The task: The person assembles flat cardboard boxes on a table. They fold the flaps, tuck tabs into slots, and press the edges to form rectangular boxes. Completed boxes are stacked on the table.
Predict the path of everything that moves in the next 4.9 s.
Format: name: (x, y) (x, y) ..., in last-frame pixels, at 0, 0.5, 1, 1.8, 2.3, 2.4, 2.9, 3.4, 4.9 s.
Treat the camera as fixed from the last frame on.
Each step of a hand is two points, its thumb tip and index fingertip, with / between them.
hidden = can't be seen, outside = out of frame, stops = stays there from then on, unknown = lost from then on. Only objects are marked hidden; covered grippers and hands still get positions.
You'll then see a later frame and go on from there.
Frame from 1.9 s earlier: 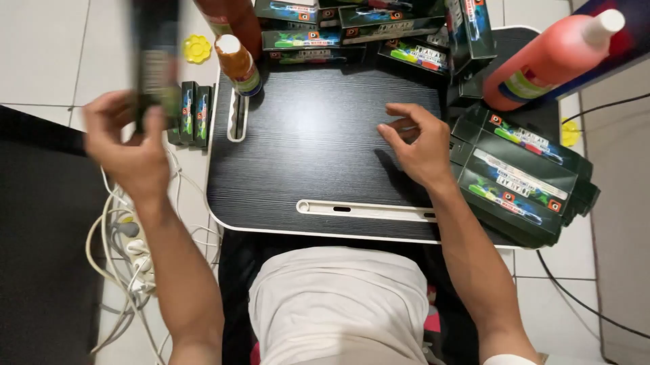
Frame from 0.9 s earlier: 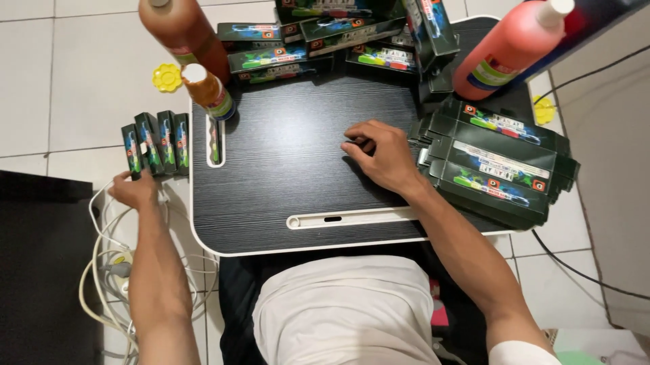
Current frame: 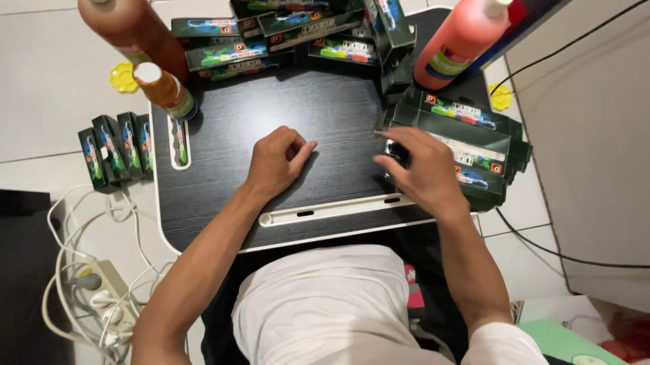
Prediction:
flat box blank, dark green print with white inside: (462, 148) (462, 148) (462, 147) (462, 140) (572, 90) (507, 94) (281, 144) (265, 144) (264, 138)
left hand: (314, 143)/(301, 151) (307, 142)/(293, 154) (312, 146)/(298, 157) (310, 145)/(299, 155) (308, 151)/(296, 158) (312, 168)/(306, 144) (237, 151)/(220, 122) (284, 162)/(272, 147) (285, 187)/(258, 179)
right hand: (378, 159)/(383, 136) (427, 193)/(439, 158) (442, 183)/(442, 163) (475, 172)/(471, 158) outside (578, 163)/(592, 159) (321, 180)/(320, 151) (319, 163)/(315, 142) (312, 142)/(330, 125)

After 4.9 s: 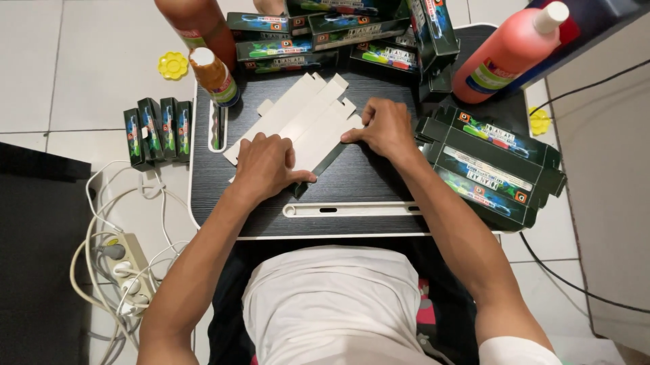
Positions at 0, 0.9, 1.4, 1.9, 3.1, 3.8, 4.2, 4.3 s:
left hand: (313, 181)/(289, 170) (298, 200)/(290, 195) (333, 163)/(307, 153) (306, 192)/(284, 167) (332, 170)/(309, 142) (314, 188)/(308, 140) stops
right hand: (345, 141)/(365, 127) (346, 142)/(367, 128) (346, 142)/(365, 127) (345, 143)/(364, 127) (341, 145)/(367, 123) (355, 122)/(372, 121) (341, 137)/(372, 105) (346, 128)/(374, 106)

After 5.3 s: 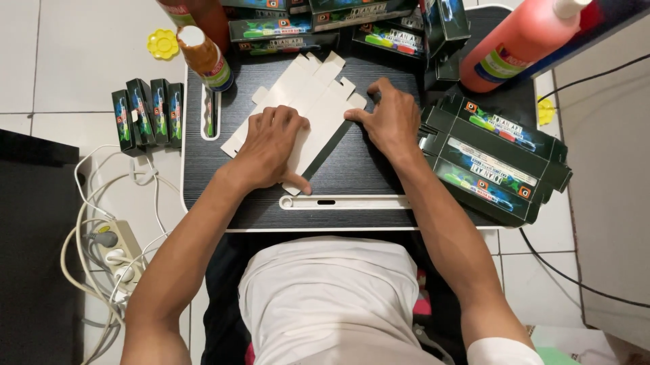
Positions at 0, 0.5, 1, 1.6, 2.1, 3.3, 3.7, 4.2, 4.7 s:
flat box blank, dark green print with white inside: (297, 120) (293, 125) (297, 128) stops
left hand: (310, 195)/(306, 129) (342, 152)/(324, 143) (328, 134)/(319, 125) (326, 130)/(315, 123) (327, 141)/(302, 123) (341, 130)/(309, 99) (319, 168)/(290, 128) (300, 193)/(276, 145) (328, 156)/(306, 132)
right hand: (345, 116)/(370, 95) (342, 114)/(367, 98) (336, 110)/(348, 97) (338, 110)/(349, 104) (336, 113)/(355, 104) stops

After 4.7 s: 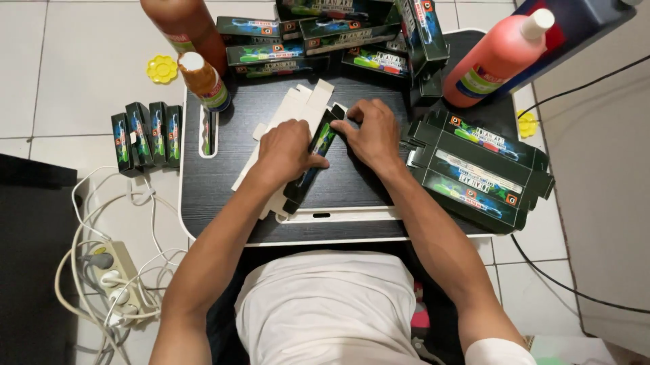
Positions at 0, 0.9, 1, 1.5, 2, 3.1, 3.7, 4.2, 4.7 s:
flat box blank, dark green print with white inside: (291, 148) (306, 159) stops
left hand: (324, 171)/(302, 149) (306, 146)/(288, 130) (306, 144)/(287, 120) (331, 136)/(304, 130) (328, 161)/(304, 132) (341, 146)/(308, 128) (325, 177)/(305, 144) (311, 208)/(287, 137) (300, 176)/(270, 125)
right hand: (334, 128)/(352, 121) (319, 142)/(333, 118) (319, 141)/(333, 118) (338, 128)/(353, 119) stops

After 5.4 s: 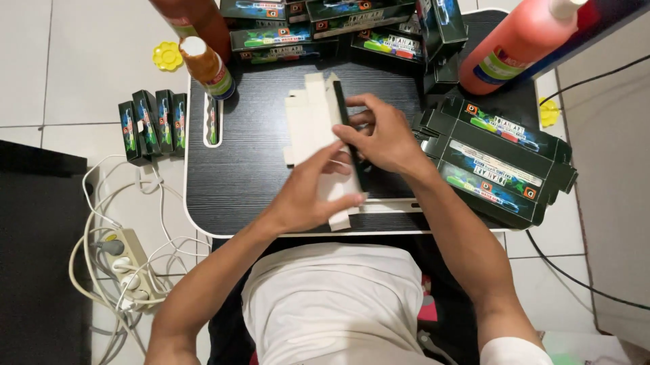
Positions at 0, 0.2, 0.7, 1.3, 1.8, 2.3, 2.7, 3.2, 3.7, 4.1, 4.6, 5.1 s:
flat box blank, dark green print with white inside: (325, 144) (335, 155) (321, 137) (311, 137) (315, 136) (316, 138) (315, 135) (321, 133) stops
left hand: (362, 206)/(345, 141) (329, 200)/(349, 172) (308, 165)/(311, 161) (326, 156)/(325, 135) (328, 148)/(320, 139) (338, 133)/(319, 137) (352, 128)/(325, 118) (328, 173)/(321, 128) (330, 181)/(323, 128) (331, 172)/(322, 129) (329, 176)/(319, 129) (323, 185)/(322, 132)
right hand: (339, 132)/(345, 105) (371, 123)/(357, 100) (334, 102)/(308, 88) (334, 127)/(335, 117) (324, 136)/(336, 121) (350, 109)/(369, 105) (352, 108)/(370, 105) (351, 102)/(372, 106) (346, 112)/(365, 107) (328, 140)/(354, 110) (344, 105)/(367, 110) (356, 94)/(381, 106)

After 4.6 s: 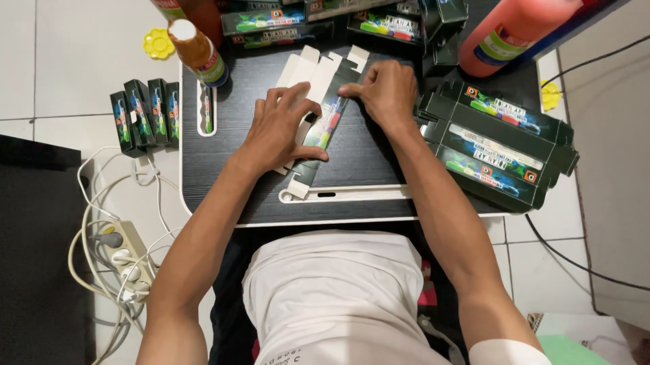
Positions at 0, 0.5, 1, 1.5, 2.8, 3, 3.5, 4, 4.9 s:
flat box blank, dark green print with white inside: (316, 120) (318, 120) (319, 121) (314, 128) (307, 114) (311, 117) (310, 119) (309, 118) (340, 125)
left hand: (326, 164)/(316, 117) (320, 173)/(318, 120) (324, 168)/(320, 116) (324, 129)/(316, 123) (296, 121)/(297, 95) (290, 113)/(290, 94) (288, 107)/(275, 91) (292, 106)/(279, 90) (286, 100)/(273, 62)
right hand: (342, 91)/(365, 96) (353, 79)/(379, 91) (330, 126)/(355, 119) (309, 168)/(334, 157) (356, 91)/(366, 57) (340, 106)/(354, 75) (354, 101)/(367, 82) (353, 104)/(376, 69) (371, 108)/(369, 80)

